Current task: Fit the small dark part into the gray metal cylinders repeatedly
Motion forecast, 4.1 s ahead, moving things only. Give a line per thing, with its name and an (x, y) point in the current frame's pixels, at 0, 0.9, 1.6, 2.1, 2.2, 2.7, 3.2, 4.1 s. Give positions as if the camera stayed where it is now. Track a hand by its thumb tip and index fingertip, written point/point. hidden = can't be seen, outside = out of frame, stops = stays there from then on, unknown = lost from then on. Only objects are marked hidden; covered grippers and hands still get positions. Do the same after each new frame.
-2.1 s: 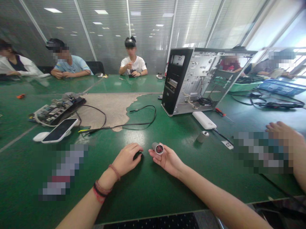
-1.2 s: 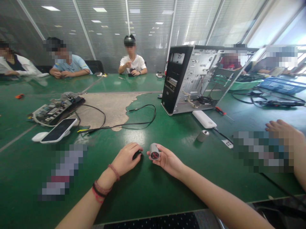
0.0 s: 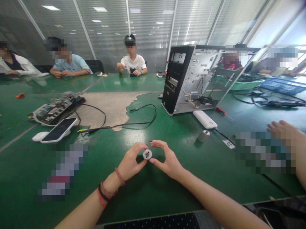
small dark part: (148, 154) (148, 153) (148, 153) (147, 153) (147, 153) (154, 148) (154, 157) hidden
left hand: (148, 158)/(149, 150) (147, 161)/(148, 154) (147, 161)/(150, 154) (147, 161)/(149, 154) (147, 160)/(149, 154) (147, 161)/(149, 155) (147, 161)/(149, 155) (138, 157)/(141, 154)
right hand: (151, 161)/(153, 142) (155, 154)/(152, 145) (155, 154)/(150, 151) (150, 155)/(147, 153) (150, 155)/(147, 153) (156, 150)/(155, 148) (157, 159)/(153, 157) (149, 164)/(147, 149)

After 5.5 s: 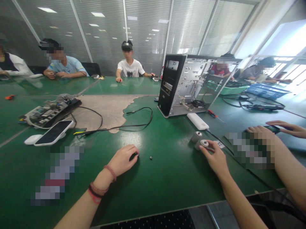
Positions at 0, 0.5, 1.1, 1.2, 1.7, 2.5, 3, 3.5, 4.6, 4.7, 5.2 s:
gray metal cylinder: (196, 137) (196, 137) (196, 137) (196, 137) (196, 137) (196, 137) (192, 135) (148, 143) (148, 154) (148, 152) (151, 150)
small dark part: (151, 158) (151, 158) (152, 159) (159, 152) (204, 141) hidden hidden hidden hidden hidden hidden
right hand: (201, 146)/(204, 141) (199, 144)/(209, 133) (154, 160)/(153, 160) (162, 154)/(160, 153) (207, 143)/(206, 141) (201, 137)/(204, 132) (191, 134)/(194, 132) (152, 146)/(150, 137) (151, 148)/(150, 146) (152, 145)/(150, 146) (152, 144)/(147, 149)

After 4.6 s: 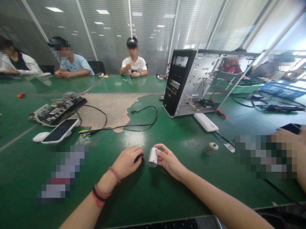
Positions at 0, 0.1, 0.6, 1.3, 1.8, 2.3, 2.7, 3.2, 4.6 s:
gray metal cylinder: (153, 157) (154, 155) (157, 152) (157, 152) (153, 154) (152, 158) (151, 159) (149, 157) (148, 159)
small dark part: hidden hidden hidden hidden hidden (153, 149) (152, 154) (150, 156) (148, 155)
left hand: (140, 157)/(143, 158) (140, 157)/(143, 158) (141, 158)/(143, 159) (141, 158)/(143, 159) (141, 157)/(143, 157) (143, 161)/(149, 154) (150, 167)/(151, 155) (146, 160)/(149, 153) (146, 165)/(149, 157)
right hand: (157, 150)/(155, 148) (158, 147)/(155, 148) (158, 146)/(153, 151) (159, 146)/(154, 152) (157, 150)/(156, 147) (153, 160)/(155, 148) (151, 166)/(151, 155) (160, 158)/(157, 150) unknown

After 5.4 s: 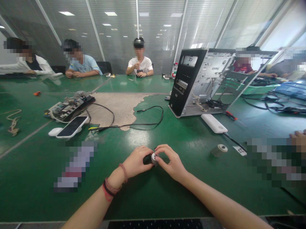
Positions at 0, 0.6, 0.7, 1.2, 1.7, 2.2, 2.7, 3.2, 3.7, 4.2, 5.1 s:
gray metal cylinder: (154, 159) (154, 159) (155, 159) (156, 159) (156, 158) (156, 158) (177, 138) (211, 138) stops
small dark part: (155, 155) (155, 154) (158, 150) (161, 159) (163, 162) (163, 162) (163, 162) (163, 162) (163, 162) (162, 160) (216, 134)
left hand: (154, 165)/(154, 159) (154, 165)/(155, 159) (154, 165)/(155, 159) (154, 165)/(157, 158) (153, 164)/(157, 158) (144, 157)/(154, 152) (145, 155)/(154, 151) (146, 155)/(153, 153) stops
right hand: (157, 158)/(156, 156) (158, 156)/(156, 155) (162, 152)/(160, 151) (164, 161)/(162, 161) (166, 166)/(160, 158) (155, 165)/(155, 154) (177, 143)/(179, 135) (212, 136)/(214, 134) (173, 149)/(171, 145) (165, 162)/(164, 161) (217, 135)/(217, 135)

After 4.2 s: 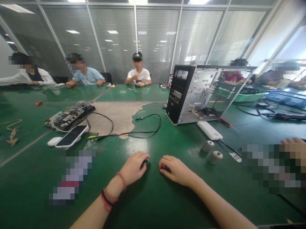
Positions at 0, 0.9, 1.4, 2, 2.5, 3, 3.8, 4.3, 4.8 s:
gray metal cylinder: (215, 157) (215, 157) (215, 157) (215, 158) (217, 161) (173, 151) (155, 164) (155, 164) (158, 162)
small dark part: (160, 169) (212, 141) (211, 142) hidden hidden hidden hidden hidden hidden
left hand: (145, 164)/(151, 160) (145, 164)/(151, 161) (145, 164)/(151, 162) (145, 164)/(151, 163) (145, 164)/(150, 162) (144, 162)/(149, 161) (149, 161)/(152, 160) (150, 161)/(152, 160) (154, 166)/(155, 156)
right hand: (163, 170)/(162, 170) (213, 142)/(213, 142) (212, 142)/(213, 143) (218, 157)/(221, 149) (214, 161)/(220, 150) (174, 153)/(174, 143) (156, 161)/(158, 153) (158, 156)/(154, 159) (158, 153)/(155, 161)

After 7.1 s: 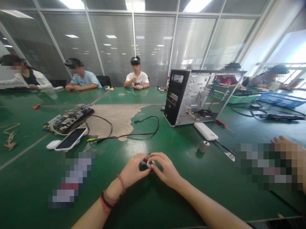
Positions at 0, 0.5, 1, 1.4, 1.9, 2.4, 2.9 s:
gray metal cylinder: (150, 165) (150, 164) (151, 165) (151, 165) (151, 165) (165, 151) (211, 158)
small dark part: (151, 162) (151, 161) (157, 162) (157, 168) stops
left hand: (150, 169)/(150, 164) (150, 168)/(150, 165) (151, 168)/(151, 165) (150, 169)/(151, 165) (143, 166)/(149, 164) (142, 163)/(148, 162) (143, 164)/(147, 164)
right hand: (154, 166)/(149, 161) (153, 163)/(150, 162) (160, 163)/(157, 163) (161, 171)/(156, 167) (154, 173)/(151, 161) (167, 155)/(166, 147) (210, 158)/(212, 154)

